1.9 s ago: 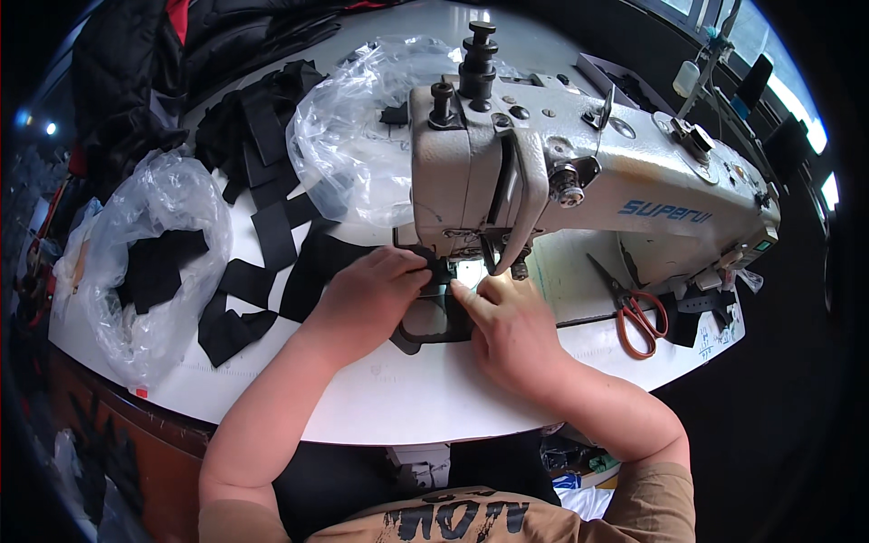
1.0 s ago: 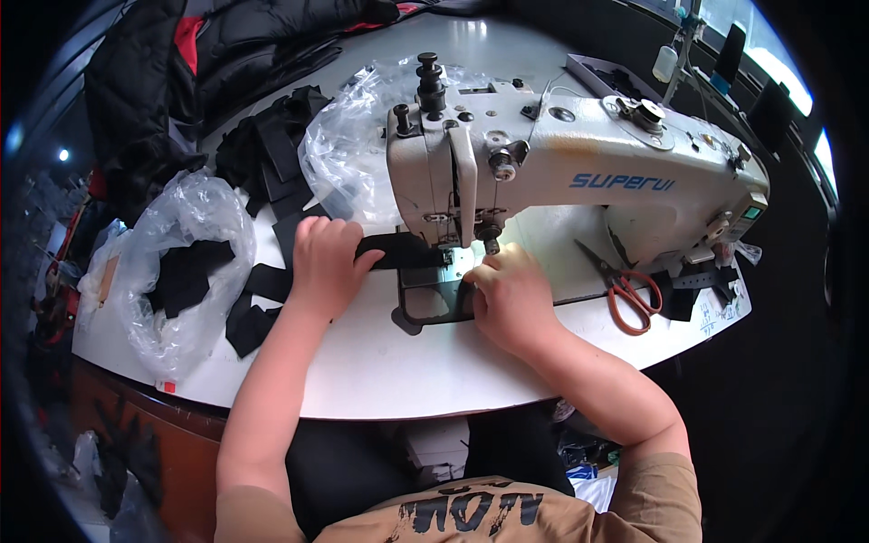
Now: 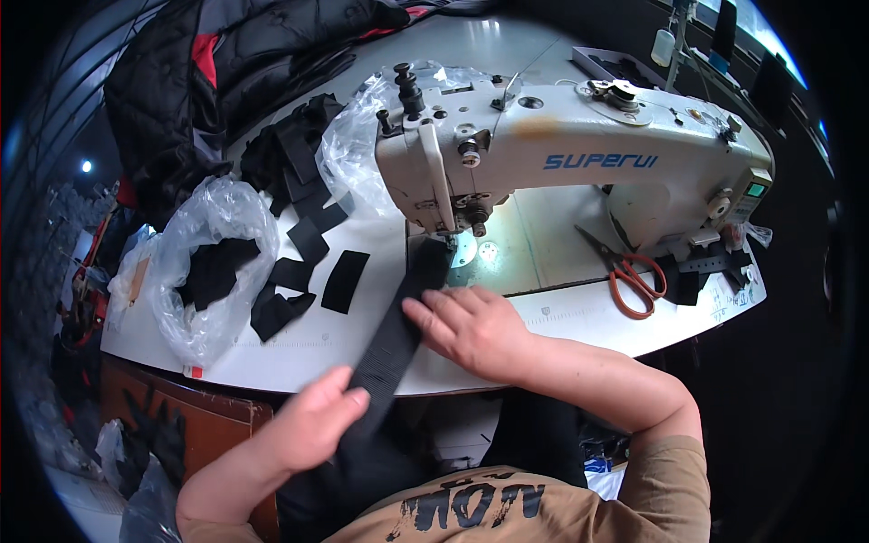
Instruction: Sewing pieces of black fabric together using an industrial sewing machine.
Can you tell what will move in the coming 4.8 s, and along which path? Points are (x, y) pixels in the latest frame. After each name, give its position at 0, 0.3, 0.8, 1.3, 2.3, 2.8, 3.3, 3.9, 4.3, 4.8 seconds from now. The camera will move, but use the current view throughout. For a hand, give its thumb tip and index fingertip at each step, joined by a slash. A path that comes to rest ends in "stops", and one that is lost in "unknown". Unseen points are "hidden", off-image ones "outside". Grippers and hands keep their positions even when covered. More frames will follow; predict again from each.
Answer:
long black fabric strip: (386, 357) (418, 350) (431, 325) (435, 321) (436, 328) (436, 328) (497, 269) (502, 274) stops
left hand: (364, 384)/(380, 386) (388, 334)/(383, 321) (438, 307)/(443, 294) (435, 270)/(443, 259) (430, 261)/(435, 245) (429, 260)/(435, 244) (425, 276)/(429, 269) (421, 267)/(431, 252) (418, 265)/(429, 248) (415, 261)/(427, 242)
right hand: (431, 331)/(419, 297) (454, 357)/(447, 342) (465, 355)/(460, 342) (468, 336)/(463, 321) (477, 332)/(456, 313) (467, 335)/(453, 318) (517, 282)/(507, 282) (506, 268)/(512, 273) (507, 263)/(509, 268) (510, 249)/(504, 254)

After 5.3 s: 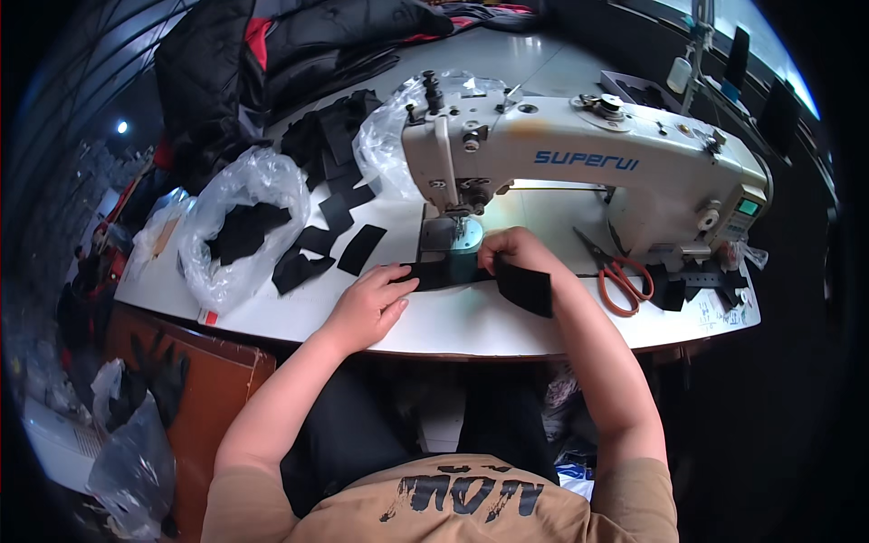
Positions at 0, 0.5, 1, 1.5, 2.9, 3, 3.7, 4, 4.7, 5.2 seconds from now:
long black fabric strip: (494, 273) (480, 292) (453, 293) (278, 136) (344, 139) stops
long black fabric strip: (295, 263) (295, 263) (295, 263) (295, 263) (295, 263) (295, 263) (309, 265) (308, 246) (192, 211) (439, 314)
small black rectangular patch: (361, 248) (361, 248) (361, 248) (361, 248) (377, 261) stops
left hand: (404, 302)/(414, 285) (416, 295)/(423, 282) (354, 279)/(365, 267) (239, 85)/(245, 70) (383, 301)/(380, 276) (380, 294)/(378, 271) (309, 227)/(311, 230) (270, 206)/(276, 211) (139, 169)/(152, 152) (422, 239)/(434, 249)
right hand: (495, 266)/(492, 270) (469, 276)/(457, 274) (469, 258)/(475, 256) (472, 263)/(479, 263) (466, 259)/(471, 257) (467, 259)/(471, 257) (471, 258)/(475, 256) (470, 258)/(474, 256) (465, 259)/(471, 256) (459, 294)/(435, 270)

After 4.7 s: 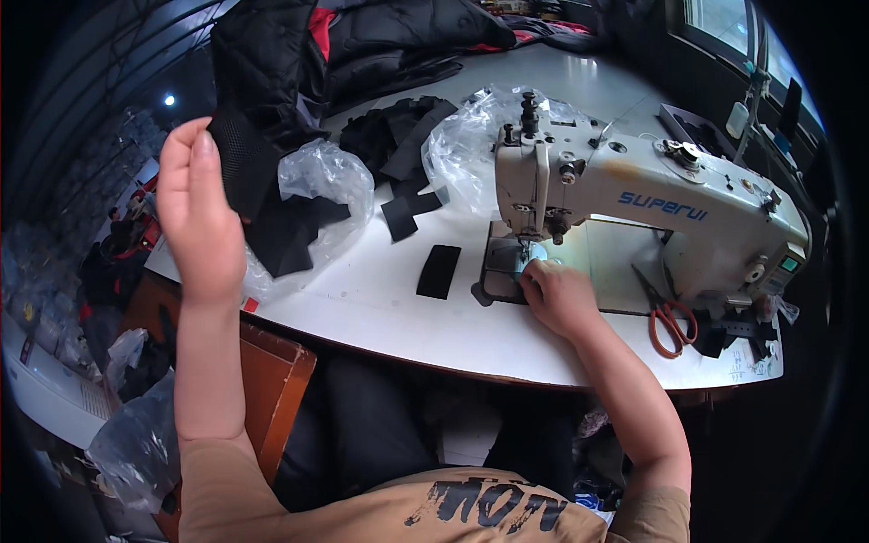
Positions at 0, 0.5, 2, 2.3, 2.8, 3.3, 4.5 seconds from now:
long black fabric strip: (258, 197) (496, 333) (490, 345) (489, 343) (490, 341) (492, 338) (496, 337)
small black rectangular patch: (437, 271) (437, 271) (505, 286) (506, 287) (508, 287) (511, 282) (512, 273)
left hand: (199, 141)/(216, 125) (485, 255)/(495, 266) (482, 298)/(508, 278) (482, 297)/(511, 278) (485, 296)/(512, 275) (492, 291)/(514, 273) (495, 302)/(509, 288)
right hand: (524, 280)/(529, 278) (517, 316)/(500, 289) (508, 327)/(506, 311) (510, 332)/(509, 315) (509, 334)/(505, 313) (510, 327)/(506, 307) (516, 334)/(507, 312)

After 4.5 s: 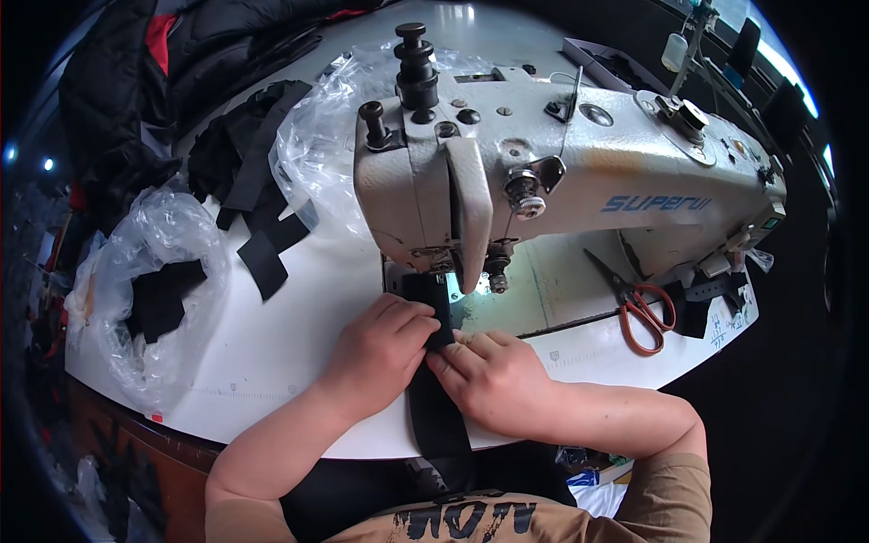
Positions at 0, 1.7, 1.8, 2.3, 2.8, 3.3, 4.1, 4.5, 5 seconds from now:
long black fabric strip: (434, 394) (429, 367) (427, 360) (431, 336) (423, 304) (420, 319) stops
left hand: (419, 345)/(433, 326) (418, 320)/(432, 301) (418, 323)/(434, 305) (418, 328)/(435, 316) (408, 358)/(429, 351) (422, 383)/(416, 379) (424, 373)/(408, 384) (429, 373)/(411, 380) (276, 275)/(258, 252)
right hand: (457, 377)/(438, 355) (461, 379)/(436, 351) (461, 378)/(437, 351) (462, 382)/(437, 355) (454, 390)/(440, 373) (454, 392)/(455, 382) (460, 376)/(469, 374) (475, 392)/(463, 385) (484, 389)/(465, 385)

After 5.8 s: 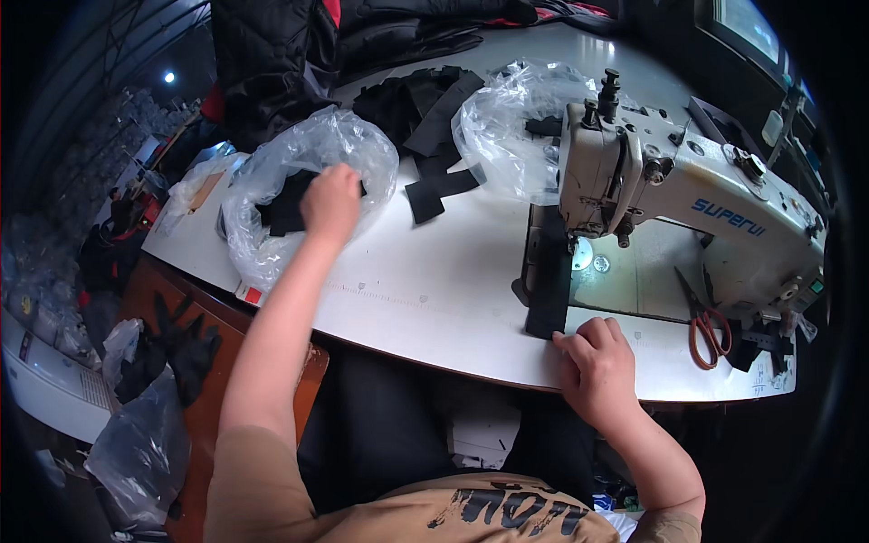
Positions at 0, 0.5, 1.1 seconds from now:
left hand: (358, 182)/(352, 186) (321, 196)/(316, 188) (529, 308)/(552, 287)

